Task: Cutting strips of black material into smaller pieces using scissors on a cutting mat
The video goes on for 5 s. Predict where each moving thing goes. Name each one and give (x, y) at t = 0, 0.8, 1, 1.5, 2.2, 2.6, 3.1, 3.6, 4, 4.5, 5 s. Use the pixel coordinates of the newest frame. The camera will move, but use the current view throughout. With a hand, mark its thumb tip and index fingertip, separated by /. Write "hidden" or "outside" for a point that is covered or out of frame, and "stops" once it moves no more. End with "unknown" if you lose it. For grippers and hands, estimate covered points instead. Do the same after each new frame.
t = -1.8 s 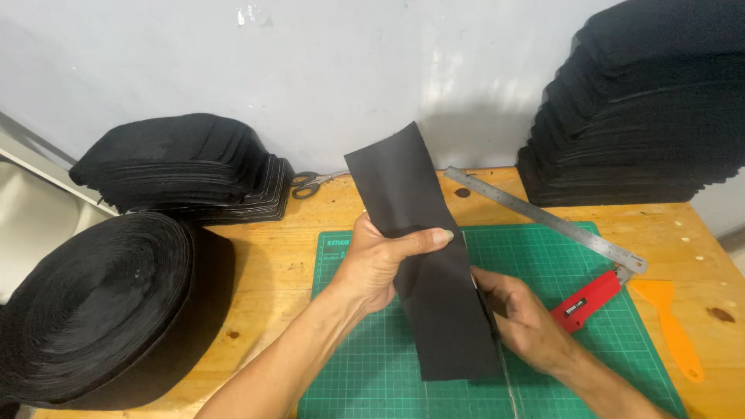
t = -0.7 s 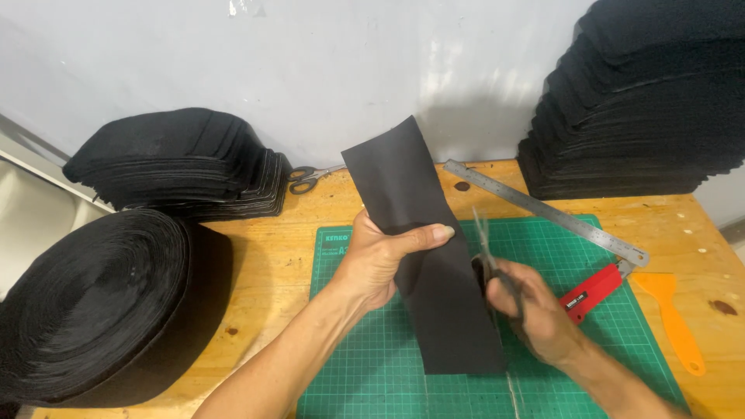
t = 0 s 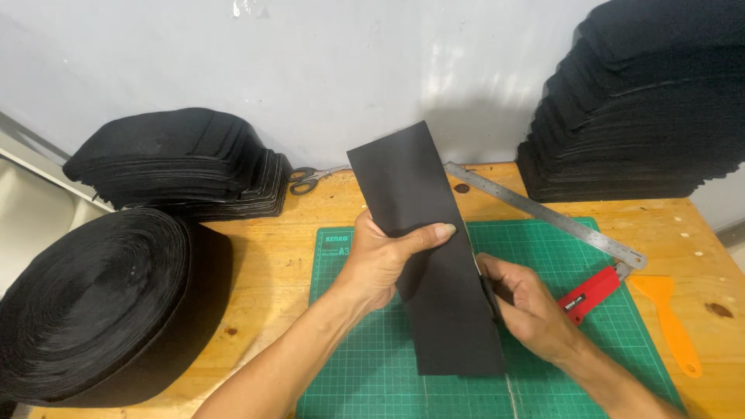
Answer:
black fabric strip: (432, 253) (461, 299) (462, 300) (460, 308) (437, 275) (443, 281) (441, 285) (450, 293) (456, 316) (454, 317) (444, 291)
black-handled scissors: (482, 277) (522, 236) (524, 234) (533, 234) (486, 277) (485, 280) (487, 268) (502, 255) (520, 243) (515, 247) (545, 230)
left hand: (449, 231)/(432, 218) (482, 278)/(480, 264) (480, 273)/(479, 264) (482, 258)/(473, 239) (442, 221)/(428, 208) (449, 228)/(435, 221) (446, 228)/(434, 214) (460, 239)/(446, 226) (492, 277)/(481, 255) (485, 272)/(478, 250) (453, 239)/(442, 221)
right hand: (469, 285)/(456, 291) (490, 263)/(518, 235) (490, 266)/(522, 238) (497, 255)/(522, 236) (465, 304)/(451, 291) (472, 303)/(480, 310) (468, 290)/(464, 292) (477, 274)/(473, 277) (482, 265)/(508, 239) (482, 275)/(507, 246) (512, 252)/(531, 231)

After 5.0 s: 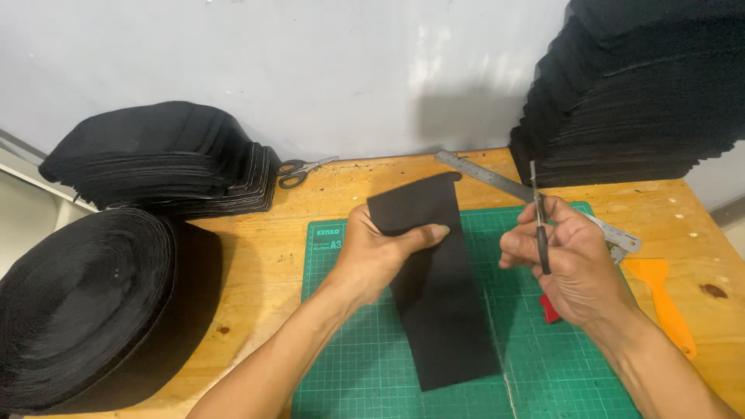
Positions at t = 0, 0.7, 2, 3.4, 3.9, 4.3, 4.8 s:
black fabric strip: (436, 283) (440, 283) (454, 308) (386, 312) (398, 297) (440, 319) (446, 320)
black-handled scissors: (539, 218) (479, 271) (511, 231) (478, 283) (517, 229) (525, 228) (519, 237)
left hand: (444, 230)/(432, 211) (441, 224)/(428, 206) (468, 263)/(456, 250) (426, 285)/(423, 280) (433, 240)/(423, 242) (467, 257)/(454, 245) (471, 257)/(460, 242)
right hand: (506, 240)/(525, 219) (464, 294)/(480, 302) (477, 259)/(502, 224) (466, 322)/(513, 303) (494, 249)/(478, 243) (485, 252)/(506, 227) (484, 257)/(505, 228)

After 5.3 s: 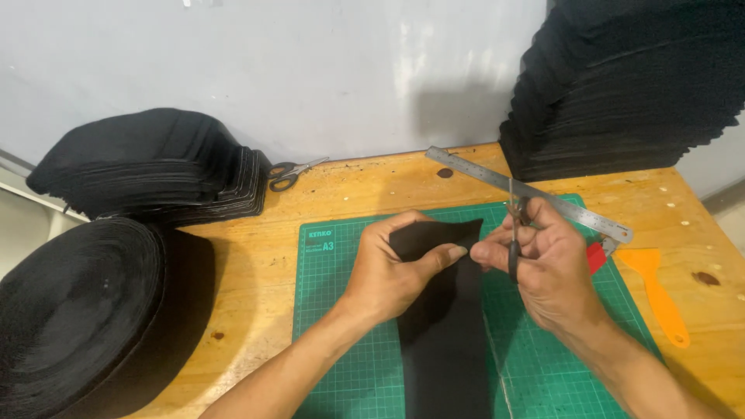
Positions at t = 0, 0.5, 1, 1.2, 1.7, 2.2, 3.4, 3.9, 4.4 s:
black fabric strip: (442, 317) (423, 292) (428, 297) (430, 297) (434, 309) (439, 326) (438, 324) (418, 306) (422, 296)
black-handled scissors: (514, 227) (492, 249) (469, 274) (470, 274) (528, 220) (511, 238) (520, 239) (546, 217) (463, 265)
left hand: (460, 252)/(451, 241) (420, 213)/(396, 213) (431, 221)/(403, 223) (432, 222)/(402, 227) (456, 252)/(434, 244) (463, 264)/(457, 244) (456, 256)/(454, 237) (427, 226)/(420, 219) (412, 211)/(397, 200)
right hand: (475, 246)/(504, 221) (462, 270)/(465, 258) (456, 296)/(458, 299) (451, 292)/(464, 299) (489, 242)/(483, 245) (468, 259)/(489, 242) (476, 256)/(499, 240) (497, 241)/(519, 227) (448, 301)/(436, 287)

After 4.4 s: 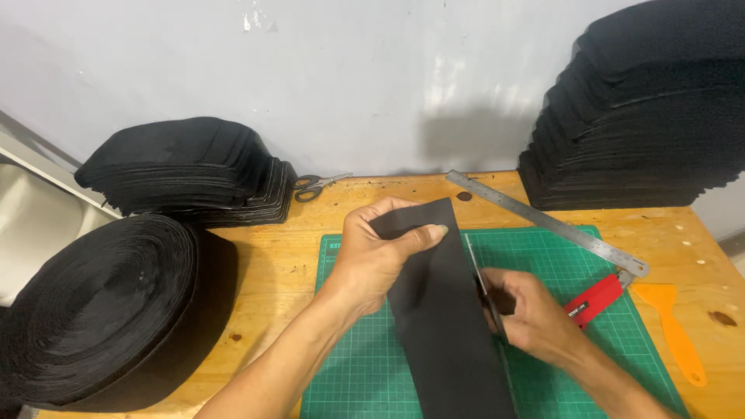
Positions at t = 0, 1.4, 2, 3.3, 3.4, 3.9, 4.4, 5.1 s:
black fabric strip: (446, 312) (457, 319) (447, 344) (455, 322) (457, 324) (460, 323) (459, 330) (455, 349)
black-handled scissors: (483, 285) (490, 292) (521, 255) (488, 298) (488, 298) (486, 282) (514, 260) (520, 256)
left hand: (440, 229)/(426, 218) (459, 242)/(444, 235) (481, 285)/(467, 279) (452, 238)/(445, 228) (453, 239)/(446, 230) (456, 243)/(449, 234) (462, 255)/(452, 235) (479, 292)/(462, 246)
right hand: (467, 320)/(456, 305) (475, 301)/(491, 315) (488, 278)/(512, 249) (470, 317)/(472, 318) (475, 314)/(488, 318) (479, 307)/(482, 305) (485, 280)/(480, 277) (487, 283)/(513, 253)

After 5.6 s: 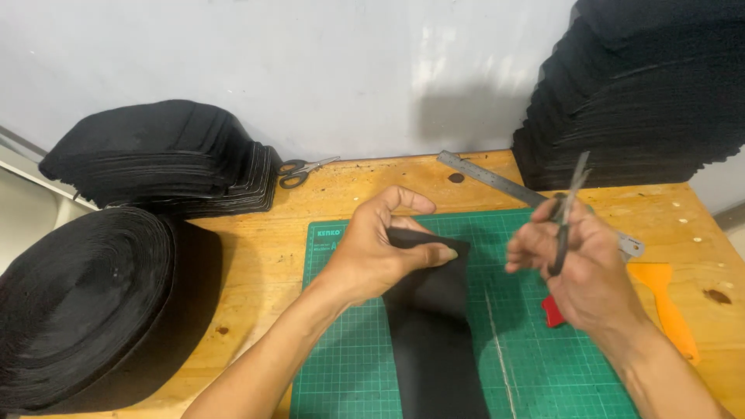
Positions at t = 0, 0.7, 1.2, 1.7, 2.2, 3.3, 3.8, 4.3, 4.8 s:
black fabric strip: (431, 324) (421, 308) (413, 315) (439, 265) (432, 266) (382, 278) (391, 279) (386, 286) (406, 316)
black-handled scissors: (566, 215) (534, 239) (499, 256) (522, 242) (512, 247) (471, 285) (490, 264) (470, 280) (511, 256)
left hand: (448, 255)/(431, 214) (469, 252)/(444, 245) (459, 292)/(424, 285) (463, 273)/(452, 281) (458, 273)/(436, 290) (431, 245)/(413, 266) (441, 243)/(425, 246) (440, 257)/(411, 266) (455, 305)/(422, 290)
right hand: (523, 235)/(535, 219) (491, 250)/(524, 234) (466, 280)/(493, 251) (484, 263)/(514, 242) (477, 273)/(504, 246) (446, 312)/(467, 319) (476, 287)/(473, 292) (445, 312)/(476, 313) (471, 281)/(487, 240)

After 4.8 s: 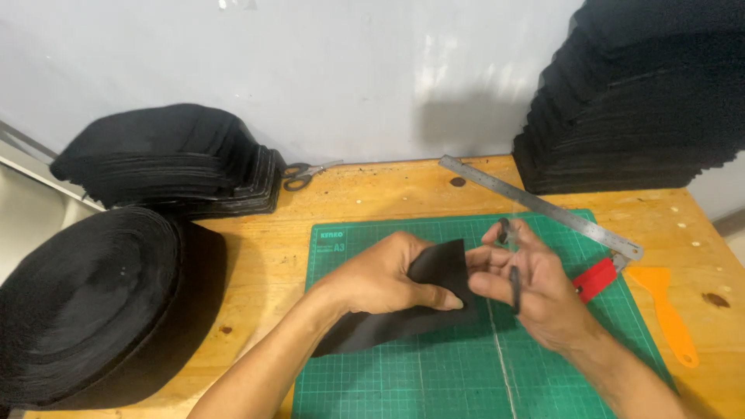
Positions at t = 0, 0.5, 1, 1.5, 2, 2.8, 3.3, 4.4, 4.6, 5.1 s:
black fabric strip: (407, 317) (408, 321) (406, 325) (412, 338) (405, 316) (402, 330) (403, 324) (409, 294) (408, 296) (383, 303)
black-handled scissors: (511, 258) (512, 246) (516, 251) (506, 257) (562, 223) (511, 251) (521, 243) (470, 281) (470, 280) (479, 290)
left hand: (456, 306)/(424, 291) (459, 280)/(435, 282) (460, 291)/(427, 289) (472, 301)/(437, 304) (456, 264)/(416, 273) (464, 287)/(452, 301) (461, 280)/(444, 294) (450, 244)/(446, 259) (449, 247)/(451, 256) (429, 263)/(442, 258)
right hand: (471, 282)/(488, 243) (480, 276)/(504, 240) (485, 274)/(500, 256) (474, 280)/(498, 244) (525, 247)/(546, 219) (475, 276)/(502, 249) (487, 266)/(511, 241) (455, 306)/(450, 304) (462, 304)/(460, 312) (461, 321)/(492, 323)

